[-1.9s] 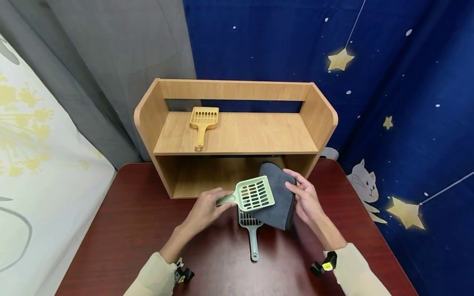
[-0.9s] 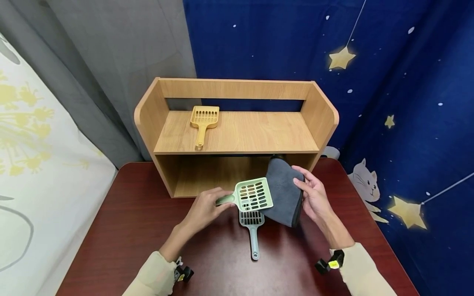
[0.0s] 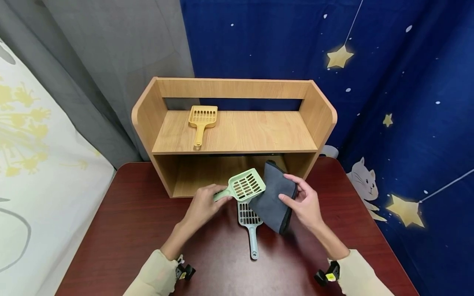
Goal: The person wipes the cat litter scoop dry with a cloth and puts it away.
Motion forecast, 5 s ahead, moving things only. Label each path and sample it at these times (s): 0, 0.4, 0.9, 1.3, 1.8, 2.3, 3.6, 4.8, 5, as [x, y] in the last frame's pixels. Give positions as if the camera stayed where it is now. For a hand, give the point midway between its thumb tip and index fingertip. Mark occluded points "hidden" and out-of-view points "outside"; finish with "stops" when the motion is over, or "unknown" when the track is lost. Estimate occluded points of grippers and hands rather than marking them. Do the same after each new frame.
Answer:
green litter scoop: [243, 187] [243, 185] [244, 186] [243, 185] [244, 185] [238, 179] [223, 167] stops
dark gray cloth with pink lining: [274, 197] [258, 206] [272, 198] [258, 207] [269, 198] [274, 198] [285, 198] [299, 199] [301, 200]
left hand: [226, 194] [233, 193] [230, 194] [234, 194] [229, 193] [223, 188] [213, 177] [218, 177] [217, 175]
right hand: [277, 187] [251, 206] [274, 187] [253, 204] [267, 191] [278, 187] [288, 189] [302, 189] [304, 190]

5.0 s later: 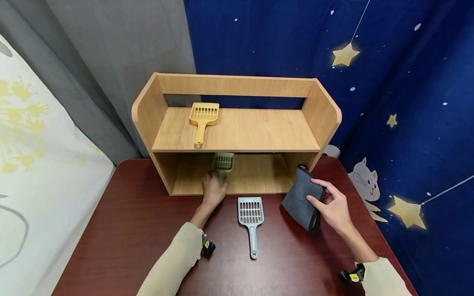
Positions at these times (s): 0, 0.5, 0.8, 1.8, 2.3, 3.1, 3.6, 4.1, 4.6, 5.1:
light blue litter scoop: [251, 219] [251, 219] [251, 219] [250, 213] [250, 213] [256, 206] [261, 210] [268, 213] [258, 210] [268, 213]
dark gray cloth with pink lining: [303, 200] [306, 200] [307, 203] [299, 206] [300, 207] [296, 195] [284, 188] [258, 185] [275, 188] [256, 185]
left hand: [217, 173] [235, 195] [241, 208] [237, 215] [235, 217] [238, 209] [242, 210] [248, 211] [239, 209] [246, 210]
right hand: [306, 190] [309, 191] [310, 194] [303, 198] [304, 198] [296, 189] [284, 180] [260, 184] [271, 185] [258, 183]

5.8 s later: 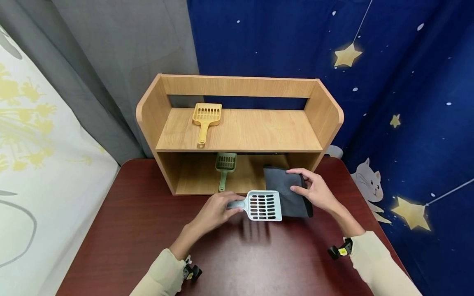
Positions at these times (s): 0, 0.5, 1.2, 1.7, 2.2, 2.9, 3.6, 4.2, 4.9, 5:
light blue litter scoop: [259, 206] [258, 194] [258, 189] [257, 190] [259, 189] [256, 192] [254, 196] [252, 203] [254, 199] [252, 199]
dark gray cloth with pink lining: [288, 192] [287, 192] [268, 208] [275, 204] [271, 207] [286, 188] [291, 187] [266, 189] [273, 194] [267, 194]
left hand: [239, 206] [237, 199] [239, 195] [237, 195] [240, 195] [236, 197] [235, 199] [245, 203] stops
right hand: [285, 181] [289, 176] [274, 181] [279, 179] [276, 180] [290, 174] [290, 176] [252, 192] [263, 188] [256, 191]

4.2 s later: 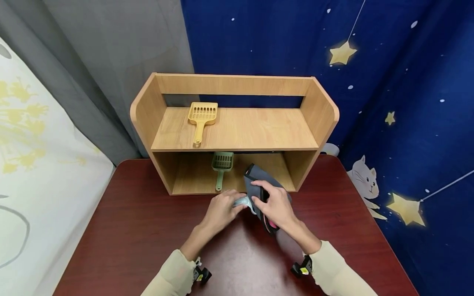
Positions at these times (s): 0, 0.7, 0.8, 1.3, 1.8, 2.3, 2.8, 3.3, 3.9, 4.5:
light blue litter scoop: [249, 201] [251, 197] [249, 197] [251, 195] [251, 192] [247, 186] [250, 185] [249, 183] [248, 181] [251, 184]
dark gray cloth with pink lining: [263, 187] [270, 192] [263, 192] [270, 191] [281, 194] [285, 195] [270, 199] [274, 196] [259, 201] [279, 197]
left hand: [242, 202] [238, 199] [240, 199] [238, 197] [233, 196] [228, 191] [236, 189] stops
right hand: [249, 191] [260, 187] [253, 189] [261, 185] [279, 179] [286, 182] [263, 194] [271, 190] [253, 197] [280, 188]

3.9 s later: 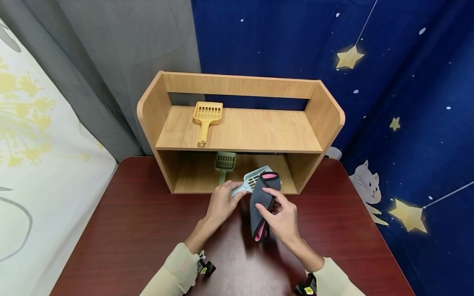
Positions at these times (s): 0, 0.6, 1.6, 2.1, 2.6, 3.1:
light blue litter scoop: [251, 182] [254, 185] [252, 174] [255, 169] [253, 167] [252, 166]
dark gray cloth with pink lining: [262, 202] [282, 199] [312, 204] [296, 206] [295, 209] [303, 208]
left hand: [240, 188] [237, 190] [238, 183] [245, 180] [244, 178] [246, 181]
right hand: [256, 198] [283, 190] [309, 201] [287, 217] [285, 222] [292, 223]

